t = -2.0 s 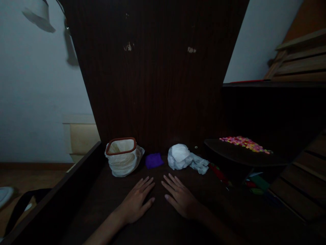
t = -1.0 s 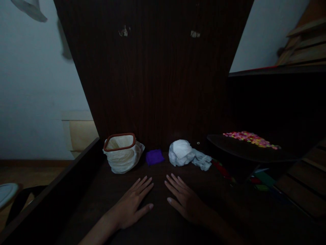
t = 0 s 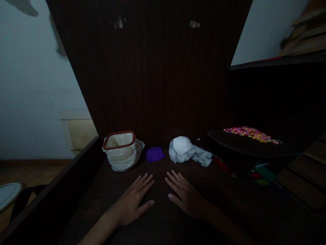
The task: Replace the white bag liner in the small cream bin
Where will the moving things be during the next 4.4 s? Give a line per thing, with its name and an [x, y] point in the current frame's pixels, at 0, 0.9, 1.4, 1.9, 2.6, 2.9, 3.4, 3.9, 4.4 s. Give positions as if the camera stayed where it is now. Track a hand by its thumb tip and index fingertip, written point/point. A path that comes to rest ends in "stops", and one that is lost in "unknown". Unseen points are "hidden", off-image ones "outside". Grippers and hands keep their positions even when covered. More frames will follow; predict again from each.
right hand: [169, 196]/[164, 180] [170, 196]/[164, 180] [169, 196]/[164, 180] [169, 197]/[164, 180] [169, 196]/[164, 180] [170, 197]/[164, 180] [170, 196]/[164, 179] [169, 196]/[165, 179] [150, 167]/[146, 160]

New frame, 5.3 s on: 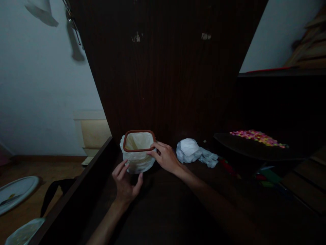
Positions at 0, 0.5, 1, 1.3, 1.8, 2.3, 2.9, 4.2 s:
small cream bin: [139, 150] [169, 180] [179, 192] [181, 191] [185, 194] [181, 196] stops
brown bin rim ring: [139, 141] [170, 172] [180, 184] [183, 183] [187, 186] [160, 152] [112, 196] [114, 201]
thin translucent white bag liner: [138, 157] [171, 196] [184, 211] [187, 210] [189, 218] [182, 211] [187, 217] hidden
left hand: [140, 171]/[129, 163] [160, 190]/[163, 184] [185, 210]/[186, 214] [190, 213]/[189, 216] [194, 213]/[193, 220] [160, 178]/[165, 175] [107, 217]/[113, 211] [154, 164]/[153, 145]
right hand: [147, 152]/[149, 152] [182, 187]/[185, 189] [198, 202]/[197, 200] [196, 206]/[208, 167] [195, 218]/[197, 157] [199, 222]/[198, 160] [212, 210]/[205, 164] [157, 148]/[151, 144]

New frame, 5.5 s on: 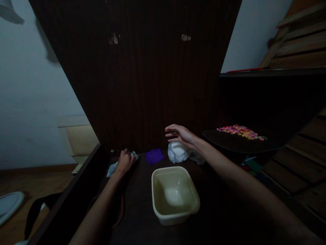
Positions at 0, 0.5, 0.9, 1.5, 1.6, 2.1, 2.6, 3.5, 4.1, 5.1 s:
thin translucent white bag liner: [124, 162] [130, 157] [139, 154] [136, 158] [132, 164] stops
knotted white plastic bag: [179, 152] [180, 151] [178, 151] [185, 137] [186, 135] [171, 176] [175, 192] [172, 193] [172, 192] [171, 190]
left hand: [136, 155]/[134, 150] [128, 158]/[131, 156] [130, 159]/[132, 154] [132, 160]/[129, 152] [131, 159]/[128, 151] [152, 169]/[154, 159] [171, 196]/[170, 193] [168, 170]/[171, 168] [170, 170]/[171, 169] [168, 169]/[156, 165]
right hand: [169, 129]/[166, 130] [185, 145]/[185, 140] [180, 151]/[182, 144] [187, 135]/[191, 133] [191, 134]/[194, 129] [178, 185]/[168, 171] [185, 173]/[170, 172] [172, 173]/[172, 173] [176, 173]/[177, 177] [173, 180]/[178, 176]

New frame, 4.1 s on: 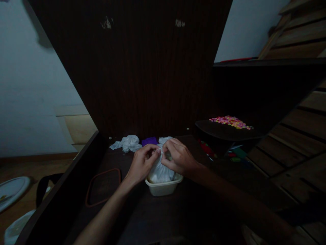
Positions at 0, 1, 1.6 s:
left hand: [160, 151]/[161, 150] [158, 150]/[148, 146] [156, 149]/[145, 147]
right hand: [166, 153]/[165, 155] [162, 158]/[165, 155] [163, 160]/[163, 154]

